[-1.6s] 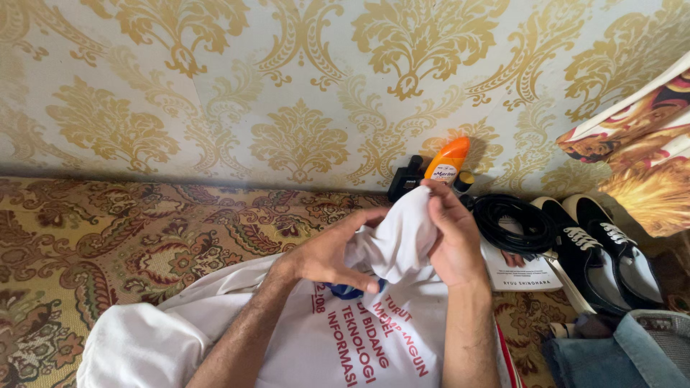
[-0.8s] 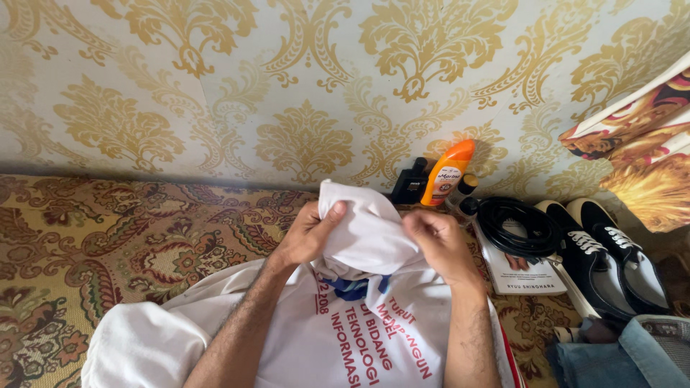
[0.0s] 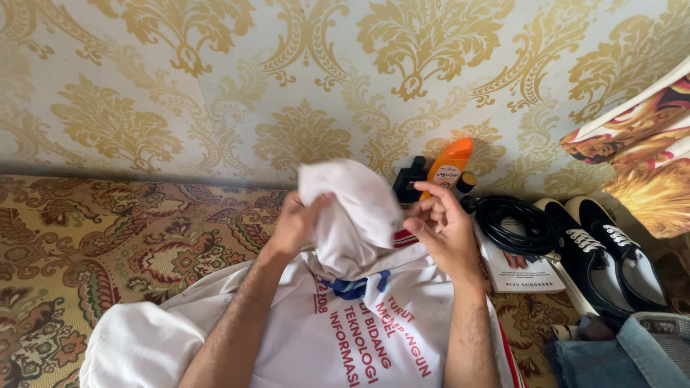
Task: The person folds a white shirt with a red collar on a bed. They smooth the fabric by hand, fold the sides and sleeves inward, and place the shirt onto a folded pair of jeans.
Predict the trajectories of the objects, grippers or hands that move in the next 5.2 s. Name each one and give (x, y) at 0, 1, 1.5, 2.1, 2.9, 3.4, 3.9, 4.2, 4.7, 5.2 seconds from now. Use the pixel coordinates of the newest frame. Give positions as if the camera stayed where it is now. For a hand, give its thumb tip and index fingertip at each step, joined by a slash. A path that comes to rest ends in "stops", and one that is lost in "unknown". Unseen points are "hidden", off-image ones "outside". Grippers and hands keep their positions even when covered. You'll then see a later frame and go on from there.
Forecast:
white shirt with red collar: (313, 329) (312, 359) (322, 342) outside outside outside outside outside outside outside
left hand: (329, 196)/(337, 203) (401, 272)/(387, 257) outside/(468, 362) outside outside outside (581, 387)/(577, 370) outside/(576, 380) outside/(572, 382) (423, 297)/(413, 292)
right hand: (409, 224)/(416, 189) (443, 243)/(466, 235) (479, 299)/(488, 292) outside (596, 378)/(573, 374) (607, 382)/(589, 367) outside outside outside/(579, 386) (548, 368)/(563, 358)

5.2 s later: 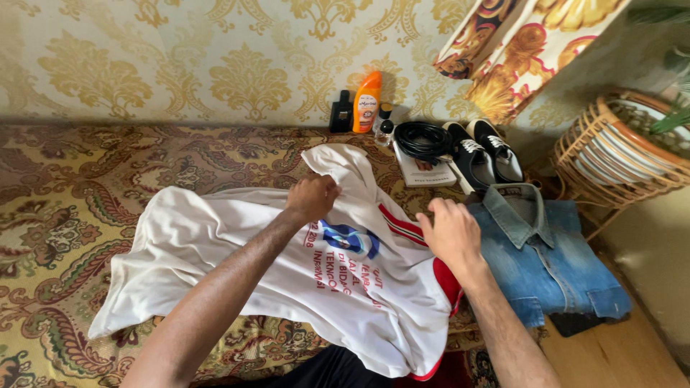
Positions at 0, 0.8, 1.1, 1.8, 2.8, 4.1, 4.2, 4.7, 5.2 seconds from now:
white shirt with red collar: (296, 259) (288, 264) (289, 258) (296, 251) (272, 262) (288, 269) (288, 268) (275, 268) (267, 267)
left hand: (338, 189)/(334, 189) (326, 151)/(320, 156) (325, 146)/(315, 145) (209, 222)/(207, 195) (139, 255)/(134, 256) (194, 269)/(190, 263) (192, 268)/(185, 266) (142, 216)/(132, 217) (164, 217)/(158, 212)
right hand: (421, 217)/(432, 211) (372, 159)/(371, 161) (380, 132)/(382, 132) (268, 206)/(269, 192) (189, 261)/(203, 254) (230, 265)/(224, 257) (225, 266)/(222, 254) (197, 279)/(202, 252) (173, 251)/(193, 236)

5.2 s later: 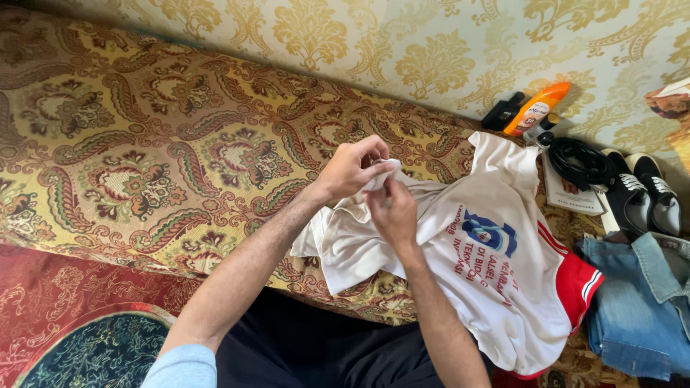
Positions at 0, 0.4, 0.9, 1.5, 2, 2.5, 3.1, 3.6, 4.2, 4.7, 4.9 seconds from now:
white shirt with red collar: (453, 237) (450, 244) (455, 244) (440, 227) (430, 208) (418, 202) (410, 193) (408, 185) (409, 190) (415, 193) (418, 193)
left hand: (392, 166)/(384, 159) (379, 152)/(370, 144) (364, 157)/(367, 150) (361, 135)/(365, 132) (334, 82)/(334, 86) (313, 93)/(304, 99) (309, 99)/(302, 92) (318, 102)/(325, 88) (341, 120)/(335, 95) (347, 124)/(340, 96) (344, 125)/(337, 98)
right hand: (365, 193)/(380, 186) (412, 171)/(408, 163) (423, 160)/(427, 155) (351, 104)/(357, 89) (356, 98)/(363, 95) (325, 96)/(328, 96) (323, 100)/(328, 99) (331, 98)/(331, 91) (376, 119)/(382, 126) (383, 118)/(396, 113) (401, 123)/(410, 111)

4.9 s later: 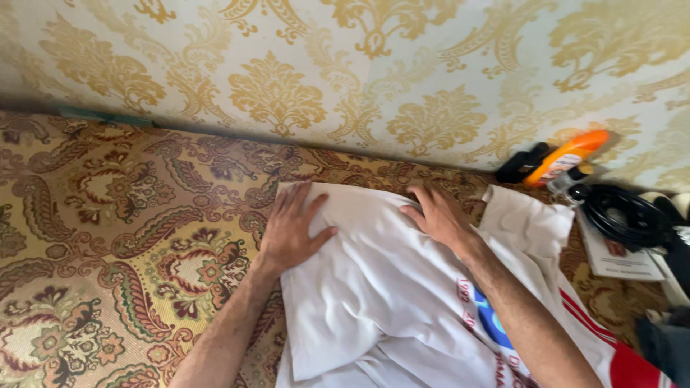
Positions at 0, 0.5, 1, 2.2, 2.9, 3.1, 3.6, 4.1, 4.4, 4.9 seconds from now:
white shirt with red collar: (437, 307) (450, 314) (467, 350) outside (445, 355) (439, 342) (440, 345) (434, 339) (431, 336) (426, 335)
left hand: (334, 229)/(322, 194) (285, 281)/(283, 267) (330, 366)/(310, 361) outside (276, 369)/(276, 357) (281, 310)/(273, 292) (291, 260)/(280, 251) (291, 255)/(283, 245) (288, 257)/(274, 241) (276, 268)/(264, 258)
right hand: (402, 210)/(411, 193) (399, 321)/(402, 295) outside/(336, 358) outside (307, 291)/(308, 285) (308, 242)/(306, 234) (286, 212)/(286, 204) (290, 187)/(292, 186) (294, 180)/(297, 180) (283, 191)/(286, 189)

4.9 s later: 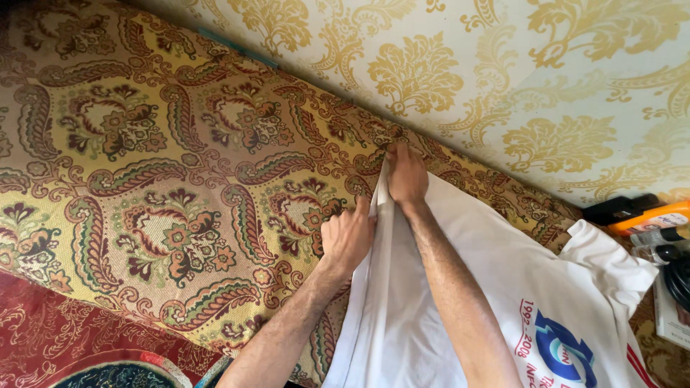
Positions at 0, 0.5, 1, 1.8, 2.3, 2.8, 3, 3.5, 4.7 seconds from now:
white shirt with red collar: (496, 329) (495, 330) (499, 327) (500, 325) (500, 322) (496, 340) (498, 338) (495, 345) (467, 342)
left hand: (370, 221)/(360, 209) (394, 236)/(372, 227) (379, 231)/(366, 222) (364, 240)/(363, 230) (362, 238)/(357, 223) (362, 320)/(336, 296) (359, 319)/(340, 311) (352, 343)/(340, 318) (512, 310)/(504, 301)
right hand: (390, 155)/(393, 154) (387, 186)/(389, 164) (386, 182)/(388, 160) (385, 187)/(388, 182) (375, 238)/(367, 224) (362, 244)/(366, 220) (362, 246)/(366, 220) (354, 241)/(364, 216) (570, 292)/(589, 277)

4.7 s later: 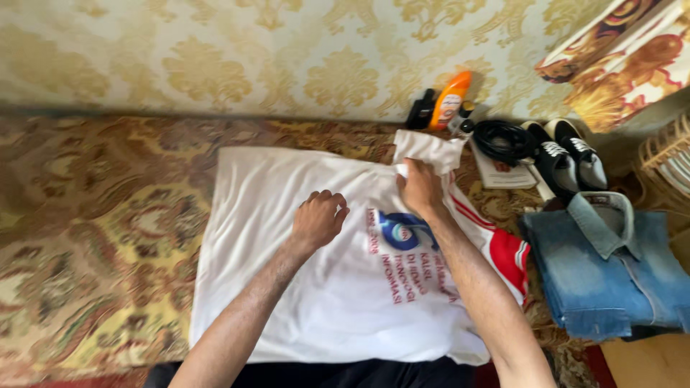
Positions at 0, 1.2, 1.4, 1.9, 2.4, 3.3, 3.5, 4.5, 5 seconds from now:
white shirt with red collar: (350, 259) (348, 239) (346, 242) (345, 233) (344, 237) (344, 229) (341, 231) (335, 234) (340, 229)
left hand: (345, 211)/(341, 208) (395, 137)/(387, 141) (383, 141)/(379, 140) (331, 156)/(327, 151) (335, 153)/(328, 153) (271, 153)/(268, 146) (264, 155)/(256, 152) (202, 177)/(185, 183) (203, 183)/(190, 181)
right hand: (398, 179)/(405, 161) (447, 130)/(456, 125) (439, 137)/(449, 125) (389, 153)/(381, 146) (393, 149)/(393, 147) (341, 153)/(345, 147) (338, 150)/(342, 148) (279, 173)/(276, 163) (246, 179)/(245, 160)

